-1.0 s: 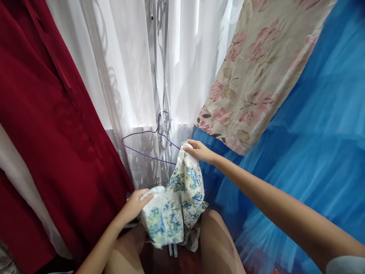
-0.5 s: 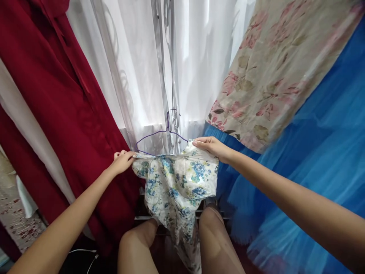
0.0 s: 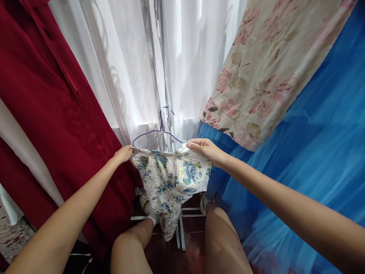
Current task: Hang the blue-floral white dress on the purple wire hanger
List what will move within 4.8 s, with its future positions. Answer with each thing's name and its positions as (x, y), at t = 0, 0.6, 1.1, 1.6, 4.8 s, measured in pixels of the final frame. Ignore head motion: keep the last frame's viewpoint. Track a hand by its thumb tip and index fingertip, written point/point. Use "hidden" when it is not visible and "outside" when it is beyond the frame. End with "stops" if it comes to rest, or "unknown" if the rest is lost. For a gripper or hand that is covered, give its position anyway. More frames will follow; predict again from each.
blue-floral white dress: (169, 181) (174, 187) (163, 189) (170, 190) (183, 199)
purple wire hanger: (162, 139) (162, 141) (159, 141) (169, 146) (169, 146)
left hand: (133, 149)/(135, 151) (140, 139)/(138, 141) (137, 139)/(135, 146) (122, 152)/(124, 154) (207, 268)/(204, 245)

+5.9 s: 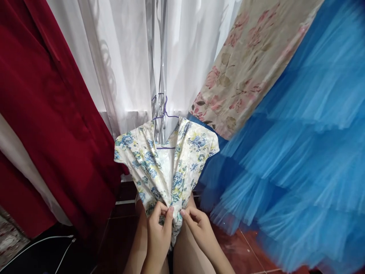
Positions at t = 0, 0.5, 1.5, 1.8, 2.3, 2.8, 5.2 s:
blue-floral white dress: (167, 181) (162, 179) (161, 169) (163, 166) (170, 164) (168, 164) (185, 206)
left hand: (171, 208)/(168, 217) (173, 212)/(173, 221) (168, 208)/(170, 209) (166, 204)/(168, 204) (170, 130)/(170, 133) (119, 140)/(123, 140) (153, 195)/(145, 196)
right hand: (183, 210)/(187, 224) (171, 198)/(174, 205) (172, 135)/(171, 142) (170, 126)/(168, 133) (173, 135)/(174, 142) (176, 153)/(178, 160) (203, 184)/(206, 187)

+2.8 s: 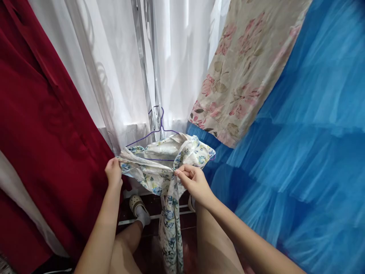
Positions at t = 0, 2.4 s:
blue-floral white dress: (169, 183) (192, 236)
left hand: (116, 158)/(120, 158) (154, 221)/(146, 222)
right hand: (176, 171)/(179, 178) (210, 207)/(214, 211)

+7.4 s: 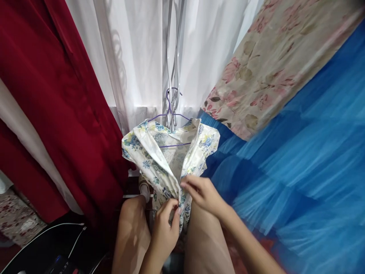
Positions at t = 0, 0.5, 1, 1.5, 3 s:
blue-floral white dress: (168, 179) (171, 169) (178, 168) (174, 158) (189, 166)
left hand: (178, 210)/(181, 210) (170, 211)/(174, 213) (183, 131)/(185, 130) (117, 127)/(119, 128) (177, 153)/(178, 159)
right hand: (183, 184)/(183, 191) (185, 126)/(184, 129) (190, 131)/(192, 137) (189, 152)/(191, 156) (191, 120)/(193, 121)

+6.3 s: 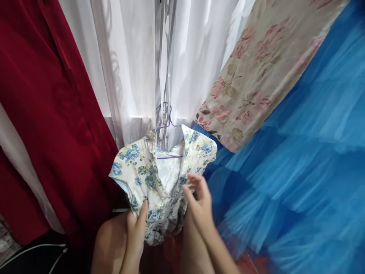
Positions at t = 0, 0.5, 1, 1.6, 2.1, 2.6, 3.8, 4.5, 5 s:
blue-floral white dress: (163, 186) (159, 190) (159, 195) (174, 186) (163, 183) (167, 181) (187, 183) (179, 225) (180, 224)
left hand: (144, 201)/(142, 194) (146, 204)/(143, 194) (142, 206)/(136, 199) (171, 221)/(172, 229) (162, 226)/(169, 223) (166, 136)/(167, 138) (179, 169)/(181, 171) (174, 194)/(176, 180) (151, 208)/(148, 212)
right hand: (183, 186)/(185, 176) (163, 204)/(165, 213) (171, 209)/(174, 217) (176, 209)/(180, 224) (168, 135)/(171, 141) (171, 144)/(173, 149) (191, 206)/(193, 205) (178, 190)/(177, 191) (209, 178)/(208, 183)

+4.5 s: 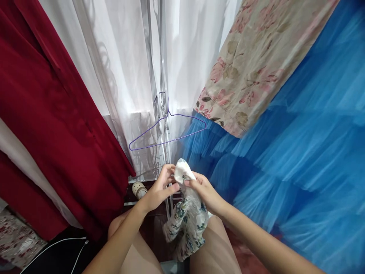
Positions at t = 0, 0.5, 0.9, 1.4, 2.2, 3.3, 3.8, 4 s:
blue-floral white dress: (188, 213) (189, 212) (164, 178) (167, 165) (170, 167) (166, 171) (166, 173) (162, 171)
purple wire hanger: (169, 127) (169, 127) (169, 127) (173, 121) (173, 120) (164, 119) (165, 122) (165, 122)
left hand: (180, 185)/(182, 170) (160, 199)/(157, 203) (126, 147)/(131, 145) (141, 142)/(144, 140) (135, 138)/(139, 137) (137, 147)/(144, 151) (117, 139)/(119, 137) (111, 135)/(114, 131)
right hand: (184, 180)/(184, 181) (216, 166)/(215, 171) (192, 154)/(192, 149) (197, 127)/(197, 121) (196, 126)/(200, 132) unknown

